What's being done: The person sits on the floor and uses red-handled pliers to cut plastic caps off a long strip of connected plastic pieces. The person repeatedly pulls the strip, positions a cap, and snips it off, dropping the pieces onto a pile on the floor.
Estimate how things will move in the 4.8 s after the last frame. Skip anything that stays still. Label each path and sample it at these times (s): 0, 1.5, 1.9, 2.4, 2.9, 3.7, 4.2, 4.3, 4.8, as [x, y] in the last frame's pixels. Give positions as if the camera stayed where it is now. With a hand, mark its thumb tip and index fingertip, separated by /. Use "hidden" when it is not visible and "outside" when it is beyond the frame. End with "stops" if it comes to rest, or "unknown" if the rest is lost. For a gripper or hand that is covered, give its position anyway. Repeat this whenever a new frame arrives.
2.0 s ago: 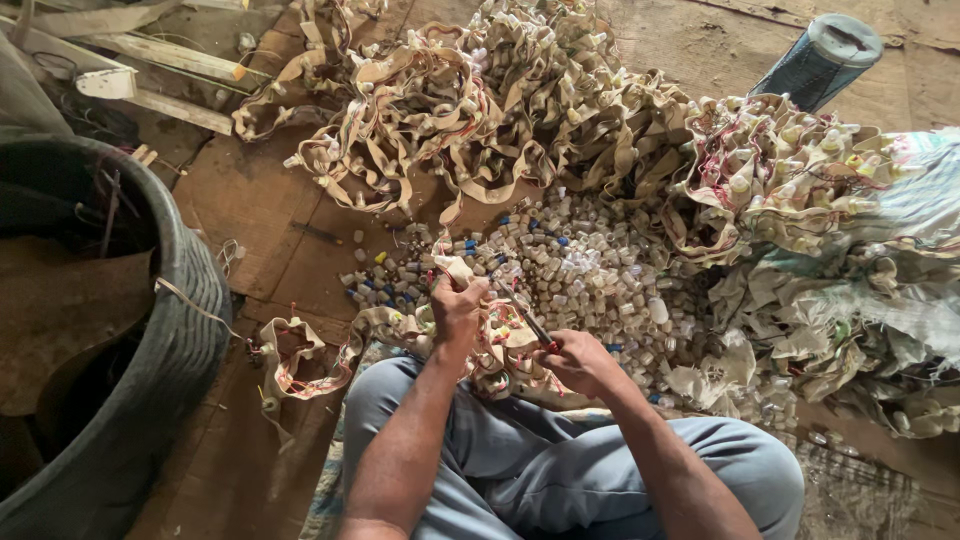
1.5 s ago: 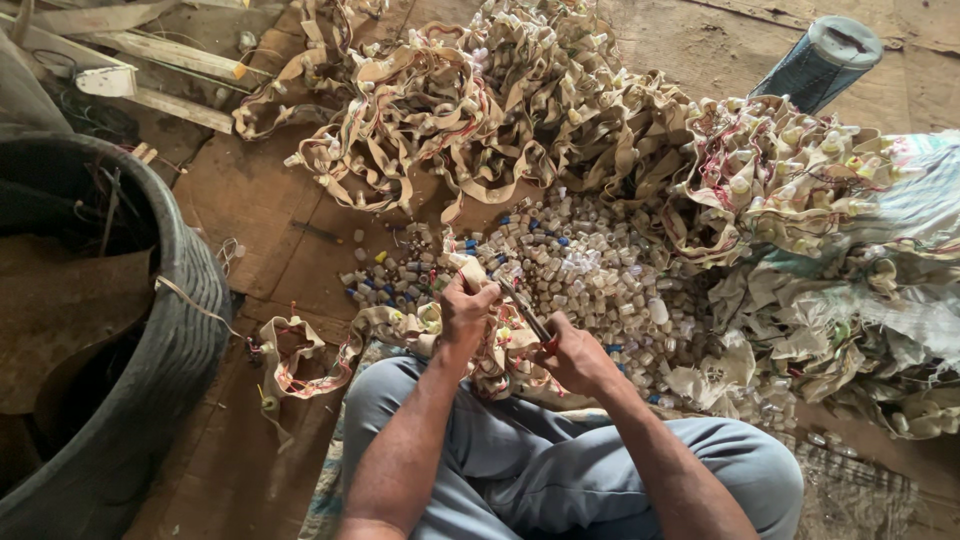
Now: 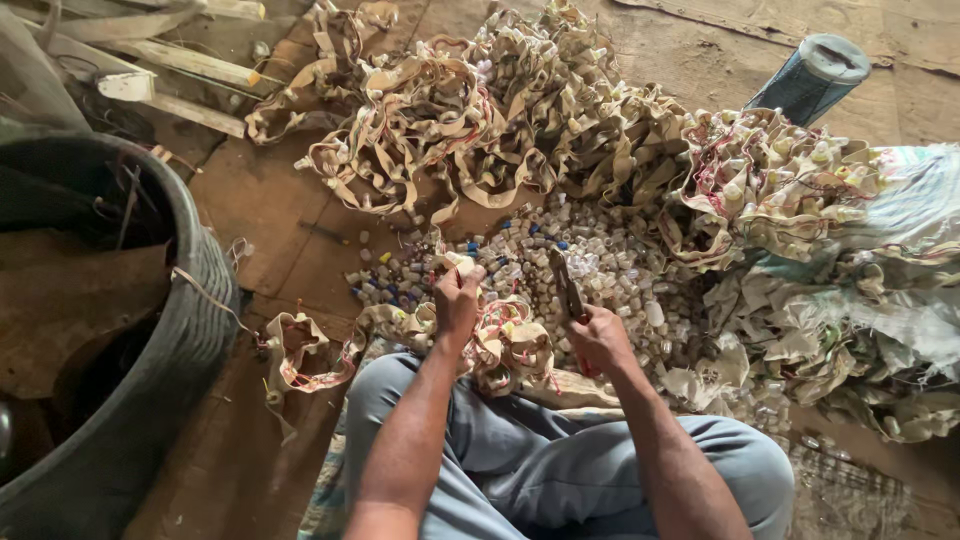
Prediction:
red-handled pliers: [571, 300] [639, 348] [639, 348] [639, 348] [639, 348] [639, 348] [587, 330] [581, 327] [560, 320]
long beige strip with plastic caps: [462, 270] [517, 288] [518, 285] [521, 285] [518, 282] [507, 283] [503, 281] [498, 281] [477, 279]
left hand: [478, 269]/[479, 280] [525, 306]/[528, 295] [528, 305]/[529, 303] [528, 302]/[540, 298] [526, 304]/[531, 301] [525, 298]/[522, 300] [532, 302]/[518, 297] [527, 298]/[512, 295] [504, 293]/[492, 287]
right hand: [565, 320]/[568, 329] [536, 296]/[533, 304] [542, 297]/[535, 293] [543, 305]/[537, 293] [566, 290]/[559, 277] [544, 298]/[540, 292] [546, 291]/[539, 304] [541, 293]/[533, 304] [564, 350]/[579, 337]

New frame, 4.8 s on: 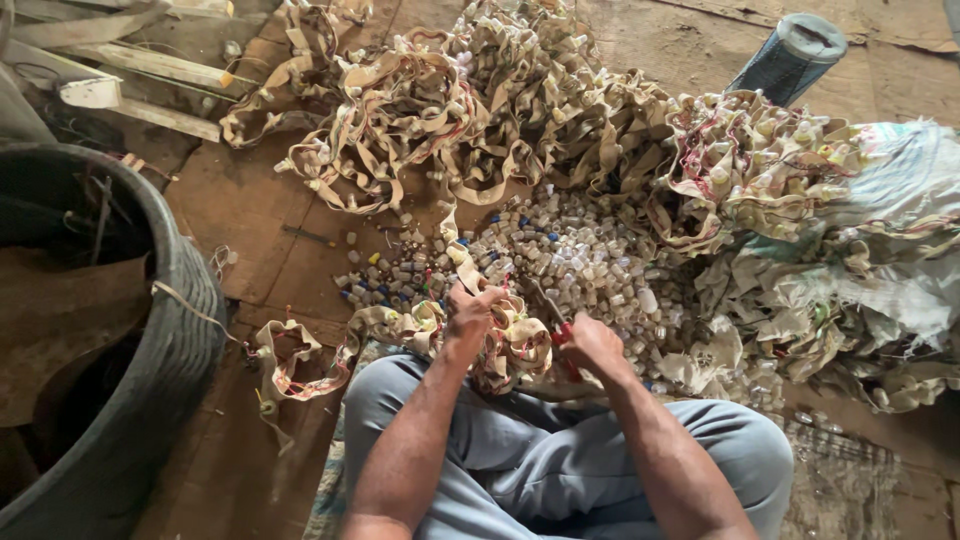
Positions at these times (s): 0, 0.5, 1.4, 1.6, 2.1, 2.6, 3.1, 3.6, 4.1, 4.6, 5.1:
red-handled pliers: [557, 320] [558, 309] [533, 315] [531, 313] [561, 293] [550, 323] stops
long beige strip with plastic caps: [471, 279] [456, 270] [459, 270] [460, 270] [465, 272] [500, 296] [471, 272] [397, 266] [522, 280] [501, 298] [496, 279]
left hand: [499, 292]/[486, 287] [487, 276]/[472, 273] [486, 278]/[473, 274] [484, 280]/[473, 273] [493, 283]/[480, 276] [489, 270]/[495, 255] [457, 190]/[463, 192] [432, 209]/[438, 210] [533, 304]/[538, 294] [485, 285]/[498, 276] [499, 287]/[505, 270]
right hand: [562, 346]/[576, 332] [561, 326]/[565, 332] [540, 349]/[543, 342] [536, 341]/[553, 342] [555, 315]/[557, 329] [503, 366]/[520, 317] [499, 327]/[509, 306] [393, 344]/[396, 309] [540, 301]/[531, 304] [522, 317]/[516, 312] [534, 299]/[529, 294]

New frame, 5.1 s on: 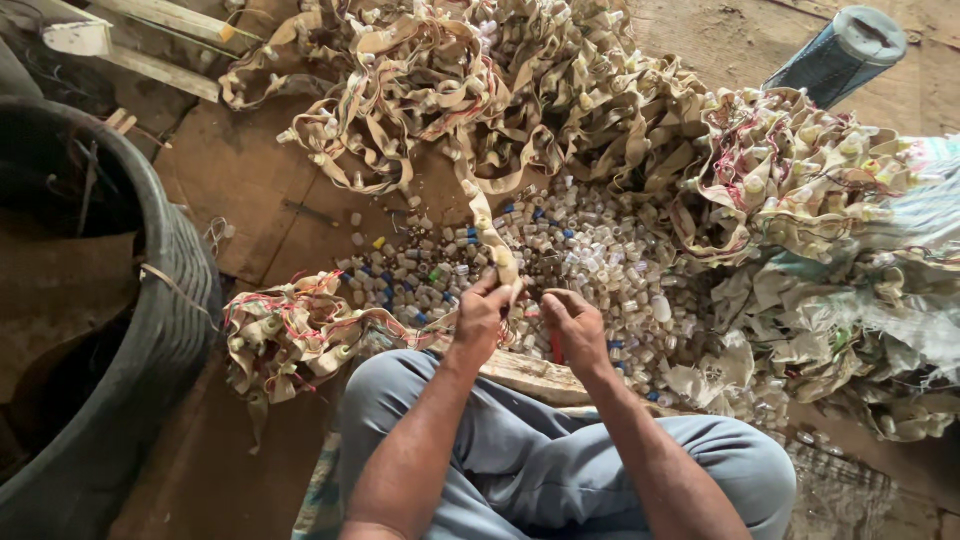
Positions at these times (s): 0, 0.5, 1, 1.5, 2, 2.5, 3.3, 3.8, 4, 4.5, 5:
red-handled pliers: [557, 345] [557, 345] [557, 345] [557, 345] [557, 345] [557, 345] [557, 345] [563, 301] [564, 306] [540, 329] [531, 327]
long beige strip with plastic caps: [509, 276] [523, 284] [521, 297] [519, 288] [516, 285] [513, 284] [501, 285] [478, 281] [473, 279] [454, 273] [456, 271]
left hand: [512, 284]/[519, 267] [526, 311]/[531, 312] [538, 318]/[539, 316] [532, 302]/[537, 308] [530, 295]/[534, 301] [525, 294]/[528, 296] [525, 296]/[524, 297] [510, 289]/[503, 287] [505, 283]/[497, 283] [483, 274]/[476, 269] [490, 277]/[477, 274]
right hand: [548, 299]/[542, 292] [541, 301]/[534, 300] [546, 320]/[542, 313] [542, 300]/[540, 301] [550, 304]/[551, 294] [567, 290]/[577, 267] [548, 294]/[540, 300] [555, 321]/[571, 316] [555, 324]/[557, 320] [550, 366]/[549, 357] [545, 366]/[542, 356]

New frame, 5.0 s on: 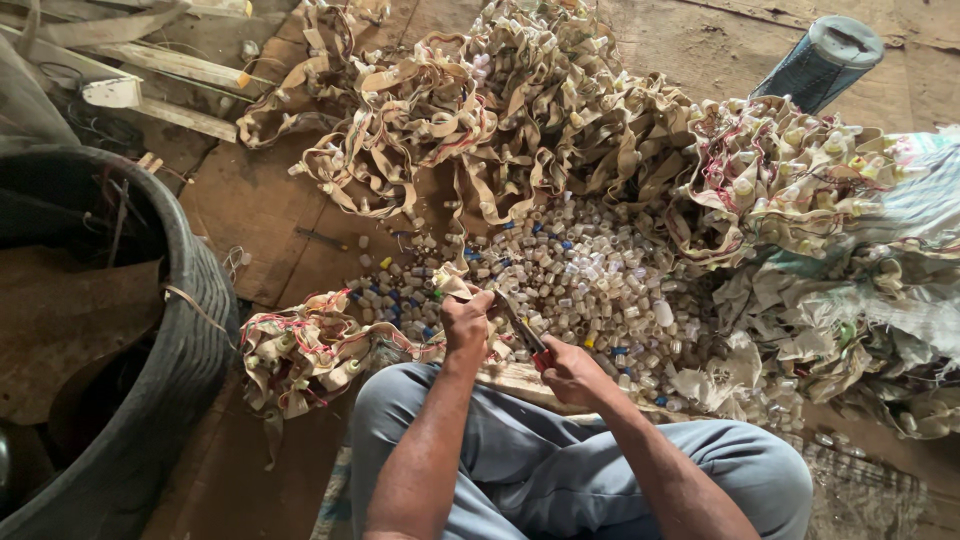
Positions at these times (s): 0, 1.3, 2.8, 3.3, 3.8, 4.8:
red-handled pliers: [528, 336] [545, 343] [545, 343] [539, 330] [541, 320] [530, 335]
long beige strip with plastic caps: [456, 287] [513, 288] [505, 284] [482, 273] [457, 271] [459, 269]
left hand: [489, 291]/[477, 288] [509, 317]/[510, 317] [529, 302]/[524, 296] [513, 297]/[499, 295] [483, 287]/[473, 288] [484, 289]/[474, 287]
right hand: [546, 375]/[542, 365] [547, 322]/[560, 307] [552, 297]/[543, 294] [532, 353]/[548, 341] [552, 358]/[547, 344] [541, 370]/[543, 361]

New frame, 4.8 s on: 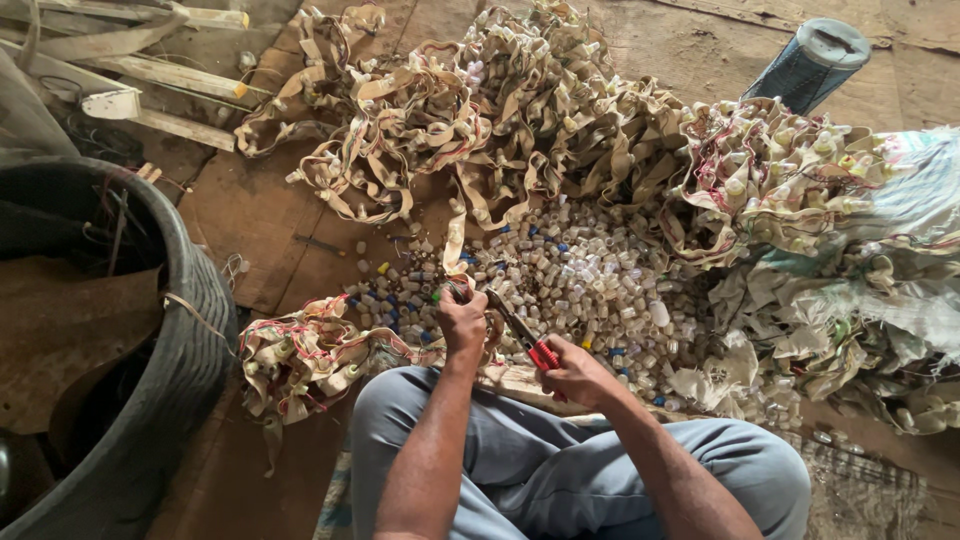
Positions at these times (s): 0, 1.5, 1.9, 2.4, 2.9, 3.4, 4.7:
red-handled pliers: [526, 337] [550, 351] [550, 351] [550, 351] [550, 351] [550, 351] [540, 320]
long beige strip with plastic caps: [456, 274] [533, 294] [521, 295] [521, 297] [520, 296] [517, 294] [475, 283]
left hand: [481, 293]/[471, 292] [542, 345]/[543, 326] [522, 310]/[532, 317] [524, 310]/[534, 317] [525, 309]/[533, 317] [521, 303]/[529, 306] [502, 306]/[486, 302]
right hand: [538, 373]/[540, 364] [557, 298]/[549, 302] [540, 318]/[536, 315] [548, 306]/[545, 322] [543, 313]/[537, 316] [536, 316]/[532, 313] [543, 339]/[544, 350]

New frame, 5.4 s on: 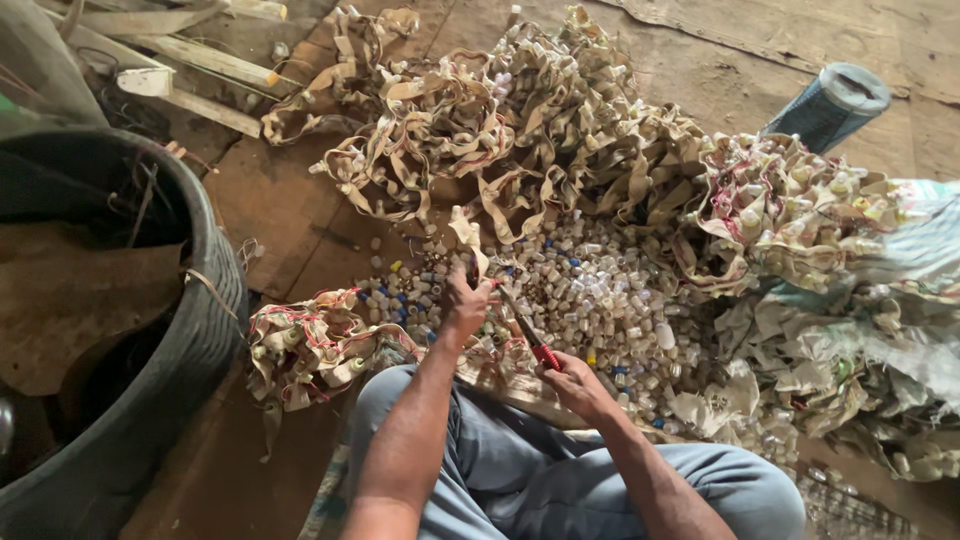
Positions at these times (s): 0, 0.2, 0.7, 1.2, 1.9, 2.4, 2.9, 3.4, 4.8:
red-handled pliers: [531, 336] [527, 336] [527, 331] [541, 320] [556, 359] [556, 359] [556, 359] [556, 359] [551, 334]
long beige strip with plastic caps: [478, 261] [480, 262] [484, 263] [483, 265] [534, 297] [522, 300] [521, 300] [514, 296] [494, 289]
left hand: [487, 282]/[477, 270] [488, 282]/[477, 275] [489, 287]/[480, 276] [490, 286]/[490, 278] [532, 346]/[529, 323] [525, 317]/[532, 321] [527, 318]/[530, 320] [524, 312]/[526, 314] [485, 333]/[522, 313]
right hand: [540, 370]/[538, 370] [542, 372]/[538, 371] [533, 362]/[547, 349] [541, 342]/[544, 358] [548, 314]/[540, 312] [534, 330]/[532, 322] [541, 326]/[541, 317] [573, 321]/[563, 310] [551, 354]/[570, 336]

